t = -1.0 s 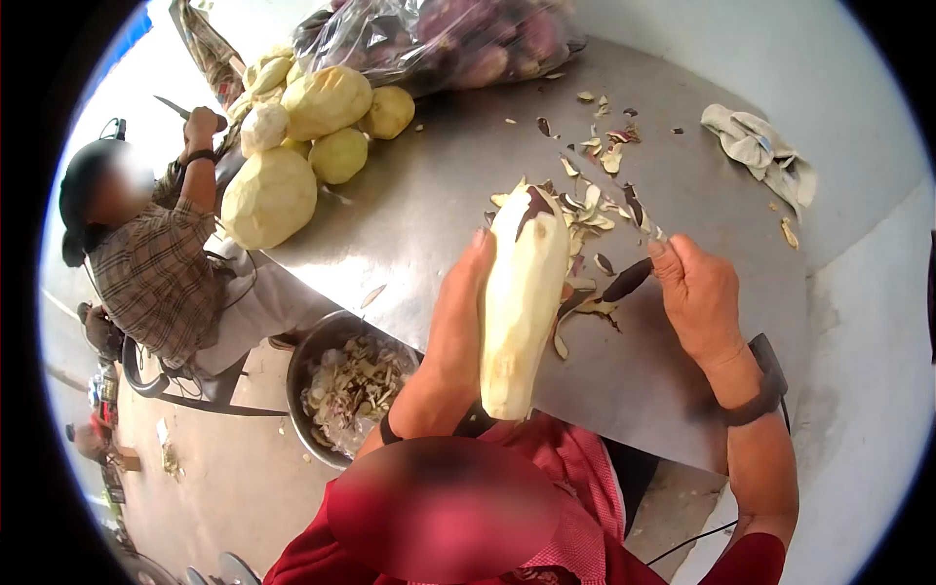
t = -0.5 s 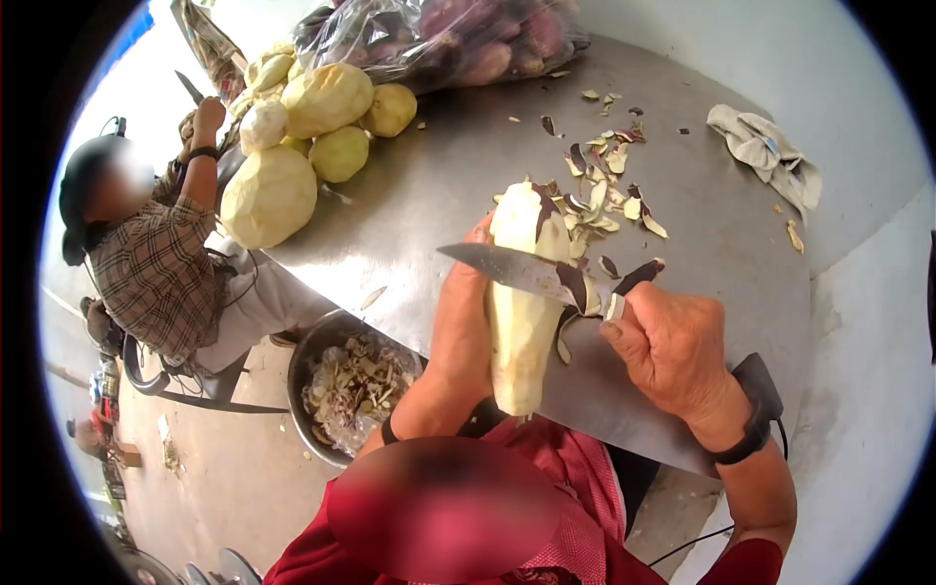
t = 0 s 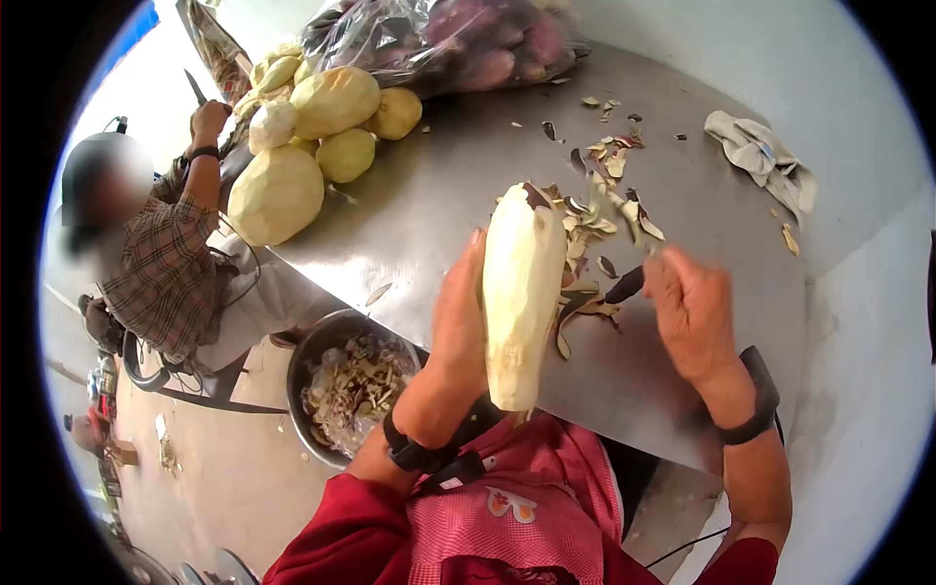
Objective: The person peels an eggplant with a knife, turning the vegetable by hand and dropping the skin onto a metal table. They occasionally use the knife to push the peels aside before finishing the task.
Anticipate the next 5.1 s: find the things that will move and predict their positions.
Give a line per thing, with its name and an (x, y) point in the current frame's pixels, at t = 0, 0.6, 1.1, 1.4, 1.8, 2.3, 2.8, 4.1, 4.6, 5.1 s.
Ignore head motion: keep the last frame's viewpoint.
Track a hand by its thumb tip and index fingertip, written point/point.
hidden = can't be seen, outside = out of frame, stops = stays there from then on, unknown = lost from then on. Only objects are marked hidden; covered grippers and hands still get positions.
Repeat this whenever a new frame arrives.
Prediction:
long pale peeled eggplant: (522, 295) (522, 301) (527, 292) (527, 297) (530, 297) (533, 293) (543, 299) (507, 295) (509, 297) (294, 267)
steel kitchen knife: (622, 212) (572, 243) (605, 234) (541, 279) (574, 244) (624, 203) (623, 208) (591, 234) (588, 238) (614, 210)
left hand: (472, 222)/(535, 220) (481, 230)/(539, 233) (476, 224)/(544, 222) (476, 229)/(540, 225) (479, 230)/(539, 230) (480, 234)/(532, 228) (510, 240)/(528, 217) (458, 223)/(529, 213) (459, 224)/(531, 219) (244, 211)/(318, 180)
right hand: (638, 261)/(670, 283) (616, 284)/(653, 295) (640, 267)/(646, 312) (604, 314)/(639, 321) (622, 287)/(656, 303) (651, 248)/(676, 271) (656, 254)/(686, 278) (634, 275)/(661, 291) (627, 280)/(658, 301) (646, 257)/(658, 285)

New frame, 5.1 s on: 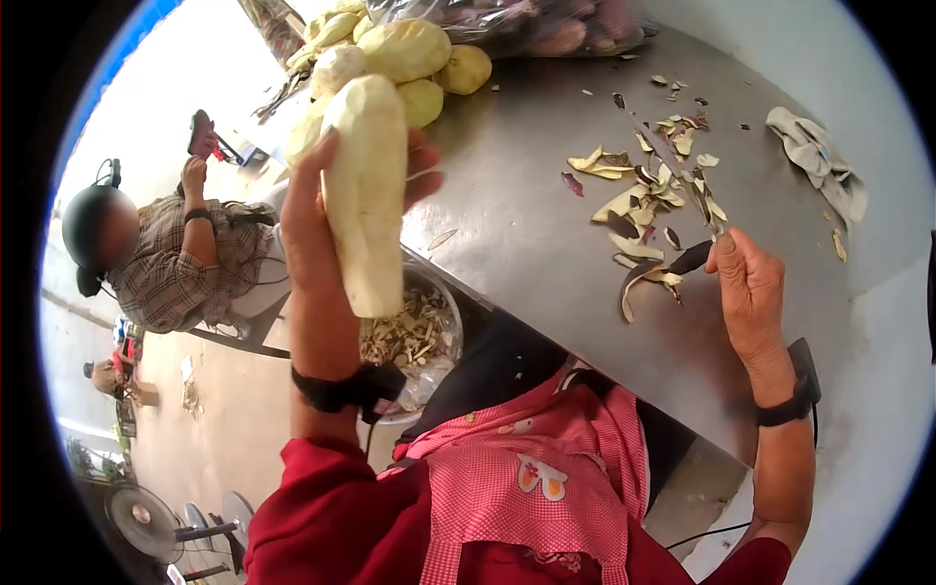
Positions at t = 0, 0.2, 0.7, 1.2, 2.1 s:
long pale peeled eggplant: (366, 195) (384, 223) (393, 199) (423, 240) (386, 204)
left hand: (320, 131)/(398, 112) (367, 164)/(411, 175) (383, 136)/(430, 147) (408, 178)/(443, 184) (342, 136)/(410, 136)

